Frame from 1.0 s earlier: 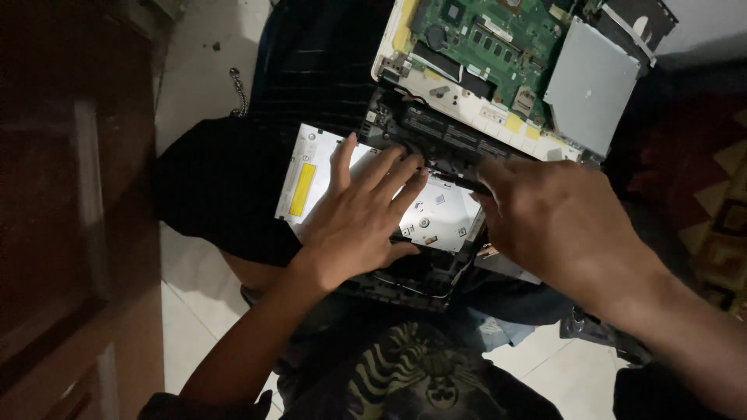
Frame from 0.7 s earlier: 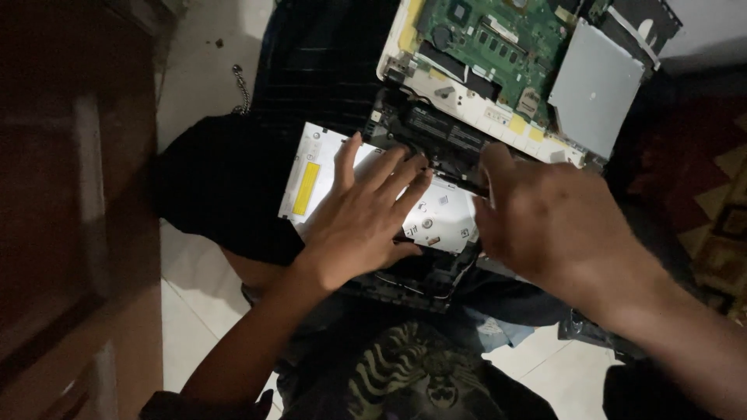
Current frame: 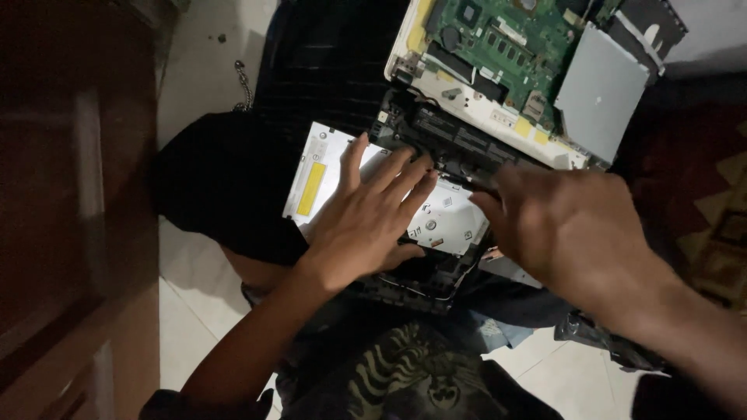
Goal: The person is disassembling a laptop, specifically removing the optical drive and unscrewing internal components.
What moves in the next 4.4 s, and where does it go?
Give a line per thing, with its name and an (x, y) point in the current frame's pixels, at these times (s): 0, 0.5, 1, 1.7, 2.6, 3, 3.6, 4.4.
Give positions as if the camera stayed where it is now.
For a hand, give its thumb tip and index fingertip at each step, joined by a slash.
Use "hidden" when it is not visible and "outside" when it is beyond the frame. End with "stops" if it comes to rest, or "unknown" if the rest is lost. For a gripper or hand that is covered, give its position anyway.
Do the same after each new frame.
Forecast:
thin black screwdriver: hidden (497, 190) hidden hidden hidden hidden (546, 223) (555, 282)
left hand: (436, 251)/(433, 172) (435, 252)/(432, 173) (430, 251)/(428, 172) (429, 251)/(428, 171) (431, 251)/(430, 171) (433, 251)/(430, 171) (424, 253)/(436, 172) (447, 253)/(454, 185)
right hand: (482, 199)/(516, 218) (486, 193)/(512, 210) (509, 191)/(511, 206) (494, 204)/(483, 201) (519, 193)/(495, 193) (471, 197)/(502, 227) (558, 243)/(551, 248) (558, 296)/(551, 296)

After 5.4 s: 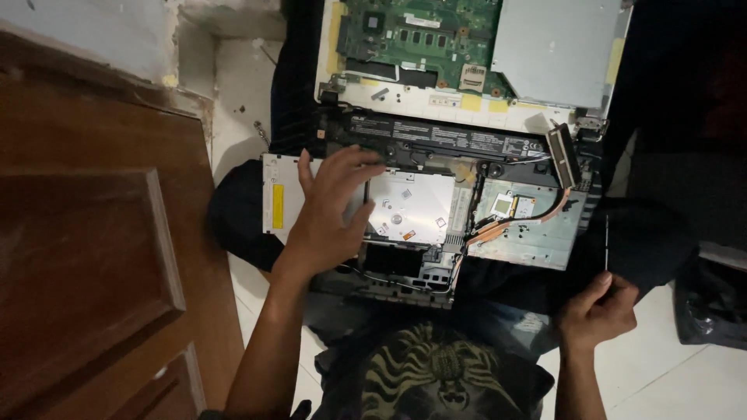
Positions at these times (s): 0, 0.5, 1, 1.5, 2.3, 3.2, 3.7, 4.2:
left hand: (370, 205)/(386, 172) (368, 206)/(386, 179) (385, 219)/(382, 167) (394, 224)/(384, 167) (405, 249)/(395, 173) (407, 249)/(401, 191) (405, 249)/(397, 203) (404, 249)/(395, 207)

